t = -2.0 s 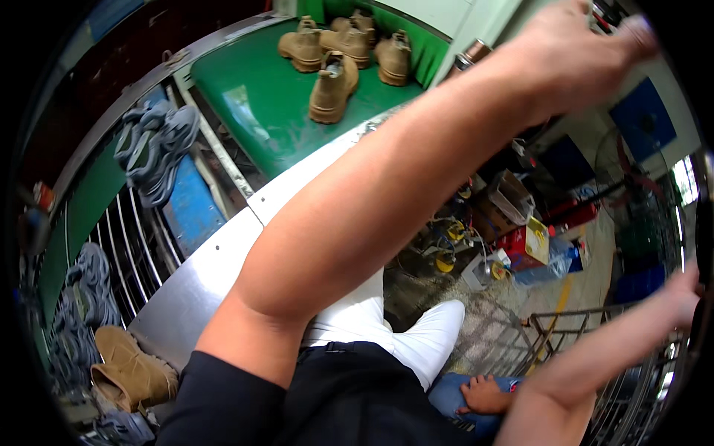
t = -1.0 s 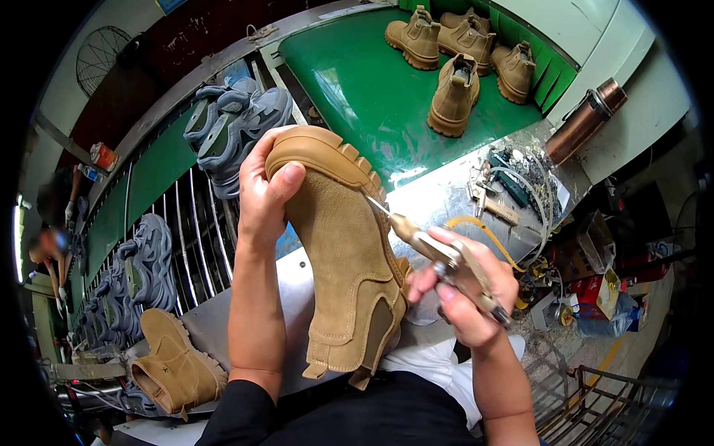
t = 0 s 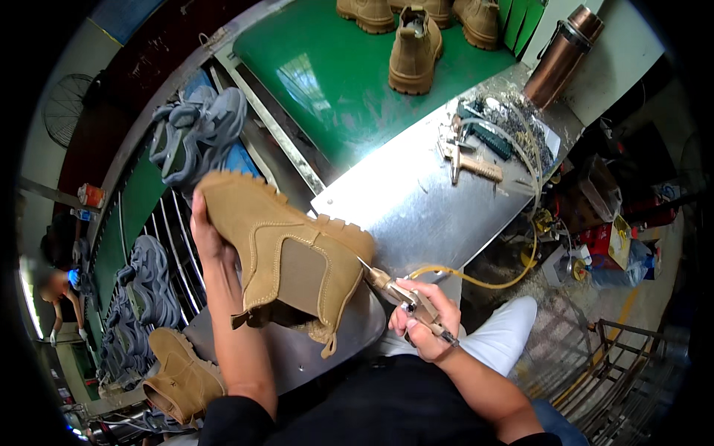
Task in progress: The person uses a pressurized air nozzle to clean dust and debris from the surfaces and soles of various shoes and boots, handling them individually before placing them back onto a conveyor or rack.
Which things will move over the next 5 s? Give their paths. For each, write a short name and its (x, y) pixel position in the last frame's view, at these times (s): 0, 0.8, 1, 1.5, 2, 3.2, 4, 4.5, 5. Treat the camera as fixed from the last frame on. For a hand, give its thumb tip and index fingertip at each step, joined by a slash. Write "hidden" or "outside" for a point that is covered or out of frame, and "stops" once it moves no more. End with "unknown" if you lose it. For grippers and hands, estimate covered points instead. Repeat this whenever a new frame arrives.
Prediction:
metal air nozzle with yellow hose: (408, 300) (378, 299) (381, 314) (418, 329) (455, 315) (480, 312) hidden hidden hidden
tan suede ankle boot: (288, 254) (297, 306) (297, 303) (320, 282) (324, 276) (348, 299) hidden hidden hidden
left hand: (197, 195)/(223, 177) (268, 375)/(283, 368) (280, 376)/(299, 370) (342, 358)/(370, 356) (404, 329)/(432, 336) (307, 367)/(269, 318) unknown
right hand: (408, 318)/(399, 282) (365, 314)/(364, 285) (371, 321)/(369, 292) (405, 336)/(399, 304) (447, 330)/(439, 295) (471, 325)/(475, 302) (426, 224)/(429, 206) unknown

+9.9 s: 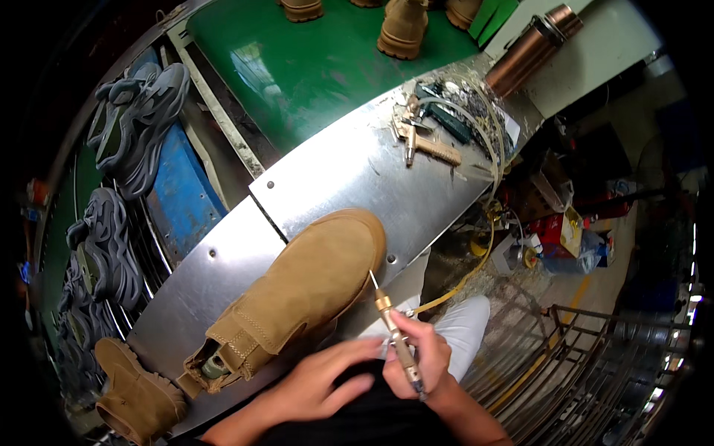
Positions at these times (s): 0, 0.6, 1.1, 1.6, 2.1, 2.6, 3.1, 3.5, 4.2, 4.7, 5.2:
metal air nozzle with yellow hose: (398, 340) (433, 239) (336, 184) (339, 195) (342, 206) (339, 214) hidden hidden hidden (376, 199) (341, 235)
tan suede ankle boot: (296, 295) (249, 259) (257, 16) (269, 7) stops
tan suede ankle boot: hidden hidden hidden hidden hidden hidden hidden hidden hidden (298, 210) (223, 178)
gray chunky sneaker: (106, 248) (106, 248) (103, 240) (101, 233) hidden (109, 421) hidden hidden hidden hidden (97, 386)
left hand: (368, 385)/(376, 351) (175, 288)/(184, 260) (255, 6)/(236, 1) (113, 246)/(106, 259) unknown
right hand: (391, 350)/(398, 311) (428, 261)/(434, 225) (371, 231)/(358, 190) (379, 219)/(366, 179) (374, 214)/(362, 180) (366, 220)/(353, 188) (458, 262)/(470, 237) unknown

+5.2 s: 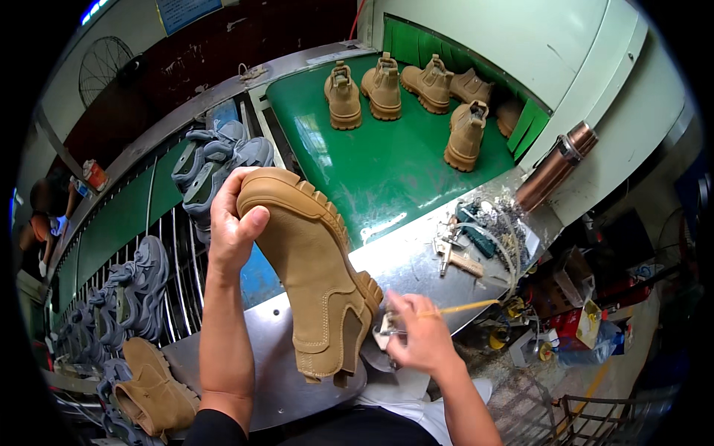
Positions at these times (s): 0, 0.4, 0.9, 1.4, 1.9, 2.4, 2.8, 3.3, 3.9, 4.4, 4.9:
metal air nozzle with yellow hose: (390, 328) (411, 296) (380, 256) (374, 243) (386, 269) (400, 333) (402, 332) (379, 335) (390, 362) (432, 381) (458, 364)
tan suede ankle boot: (312, 271) (307, 265) (306, 257) (307, 253) (309, 249) (307, 261) (283, 283) (263, 312) (305, 342) (335, 327) (332, 357)
left hand: (263, 212)/(265, 173) (254, 200)/(264, 172) (266, 188)/(270, 158) (269, 179)/(277, 156) (271, 174)/(282, 155) (260, 175)/(276, 161) (212, 215)/(233, 208) (194, 328)/(206, 323) (293, 413)/(306, 414) (360, 406)/(378, 410) (451, 370)/(456, 359)
right hand: (401, 331)/(394, 291) (422, 330)/(415, 295) (382, 281)/(372, 232) (368, 266)/(360, 222) (382, 296)/(377, 258) (389, 351)/(386, 322) (390, 349)/(383, 319) (360, 344)/(360, 318) (372, 374)/(377, 342) (415, 393)/(410, 365) (452, 376)/(446, 345)

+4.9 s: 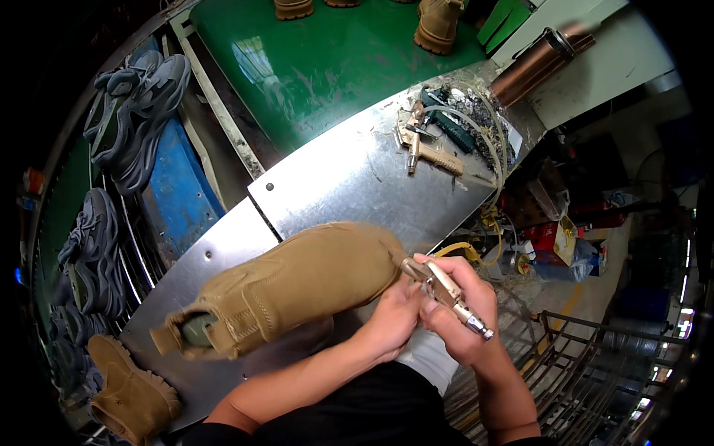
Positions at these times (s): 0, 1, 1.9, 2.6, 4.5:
metal air nozzle with yellow hose: (444, 293) (383, 294) (420, 233) (420, 242) hidden
tan suede ankle boot: (284, 290) (307, 277) (248, 244) (417, 15) (417, 15)
left hand: (431, 291)/(434, 276) (273, 355)/(222, 270) (179, 282)/(182, 224) (191, 93)/(153, 71) (580, 382)/(582, 377)
right hand: (435, 305)/(422, 262) (367, 301)/(382, 260) (394, 247)/(422, 197) (404, 250)/(402, 211) unknown

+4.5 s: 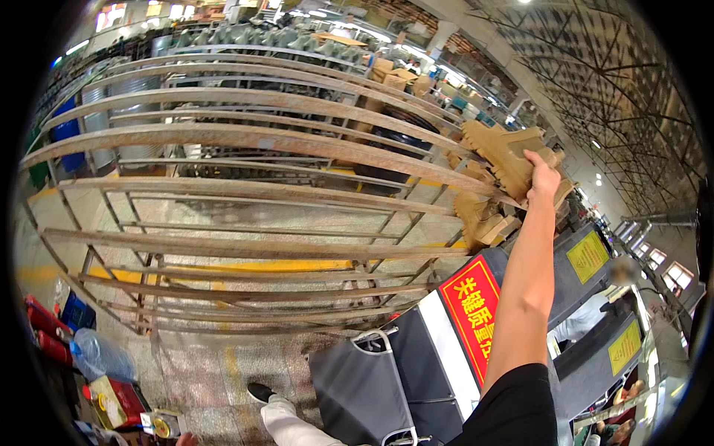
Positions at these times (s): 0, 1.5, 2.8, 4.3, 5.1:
tan suede ankle boot: (504, 154) hidden outside outside outside

